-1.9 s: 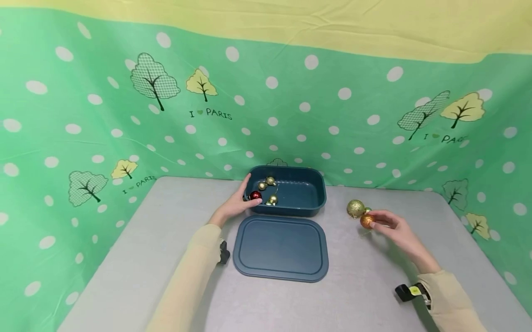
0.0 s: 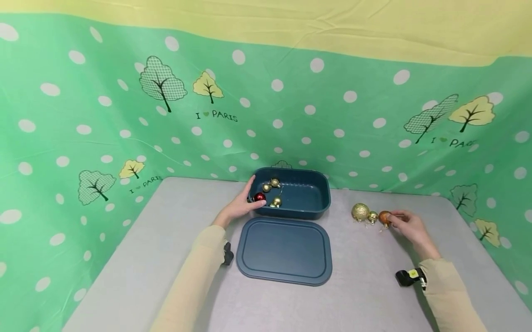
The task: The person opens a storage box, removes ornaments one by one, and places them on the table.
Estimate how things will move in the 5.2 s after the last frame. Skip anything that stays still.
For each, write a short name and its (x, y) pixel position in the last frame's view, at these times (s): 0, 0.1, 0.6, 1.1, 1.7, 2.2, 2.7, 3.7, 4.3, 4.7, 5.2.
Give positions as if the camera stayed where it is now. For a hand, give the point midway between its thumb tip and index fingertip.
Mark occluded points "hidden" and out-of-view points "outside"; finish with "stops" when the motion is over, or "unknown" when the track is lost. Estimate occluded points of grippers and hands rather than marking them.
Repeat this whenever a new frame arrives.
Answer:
small shiny gold ball ornament: (277, 201) (277, 201) (277, 201) (277, 201) (277, 201) (277, 201) (277, 201) (277, 201) (266, 203) stops
right hand: (390, 216) (390, 216) (396, 209) (364, 210) (332, 209) (323, 202) (298, 197) (276, 198) (264, 203) (264, 204) (267, 200)

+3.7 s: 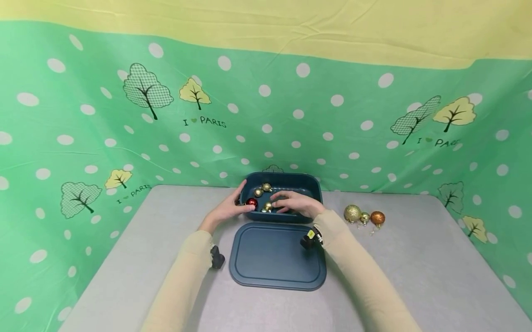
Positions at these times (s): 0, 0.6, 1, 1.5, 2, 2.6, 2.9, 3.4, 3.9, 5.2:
small shiny gold ball ornament: (269, 207) (258, 207) (258, 208) (260, 207) (272, 201) (283, 203) (292, 206) (306, 214) (324, 220) (378, 221)
right hand: (268, 203) (256, 208) (256, 209) (259, 205) (270, 200) (282, 203) (291, 205) (306, 212) (324, 219) (380, 221)

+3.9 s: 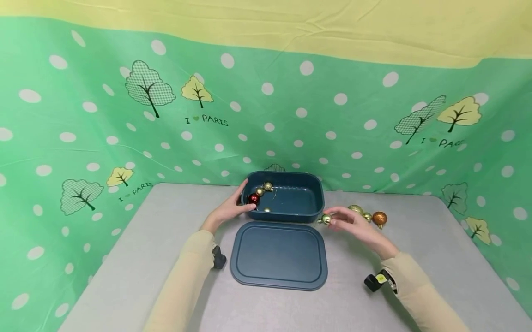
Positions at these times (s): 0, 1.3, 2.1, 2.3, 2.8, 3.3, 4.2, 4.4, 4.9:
small shiny gold ball ornament: (326, 219) (380, 221) (394, 224) (394, 224) (388, 221) stops
right hand: (326, 219) (383, 222) (398, 224) (397, 222) (390, 219) (396, 214) (360, 213) (350, 212) (331, 212)

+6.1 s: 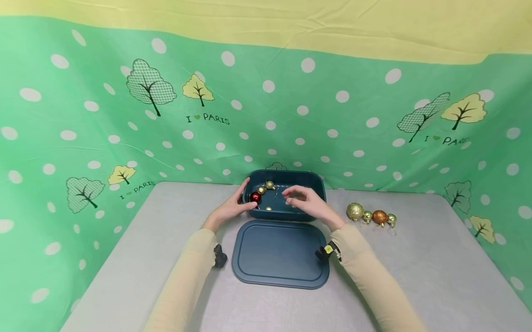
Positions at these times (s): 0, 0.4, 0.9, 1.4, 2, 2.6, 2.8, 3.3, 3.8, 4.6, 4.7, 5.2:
small pale gold ball ornament: (269, 209) (269, 209) (269, 209) (269, 209) (267, 209) (271, 204) (273, 203) (281, 201) (300, 203) (332, 219) (336, 220) (353, 227)
right hand: (282, 197) (273, 196) (267, 200) (263, 206) (264, 208) (267, 206) (269, 204) (278, 203) (298, 205) (331, 221) (335, 222) (352, 228)

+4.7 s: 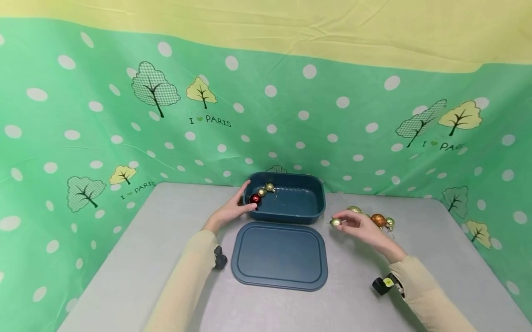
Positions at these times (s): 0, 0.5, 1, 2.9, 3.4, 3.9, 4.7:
small pale gold ball ornament: (335, 222) (352, 229) (357, 234) (345, 228) stops
right hand: (334, 225) (351, 231) (357, 234) (346, 227) unknown

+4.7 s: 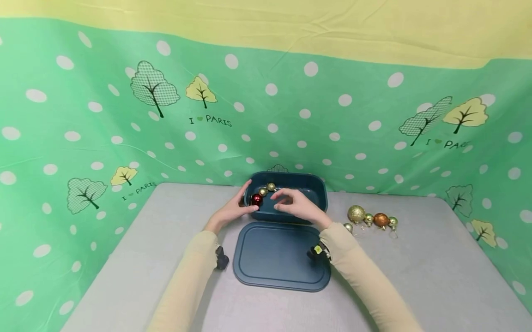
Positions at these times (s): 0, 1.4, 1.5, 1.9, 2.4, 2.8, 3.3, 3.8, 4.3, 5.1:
shiny red ball ornament: hidden hidden hidden (261, 202) (270, 201) (285, 202) (301, 208) (327, 213) (347, 221) (371, 231)
right hand: (270, 204) (253, 209) (254, 208) (258, 203) (267, 201) (279, 203) (297, 207) (323, 214) (344, 223) (371, 232)

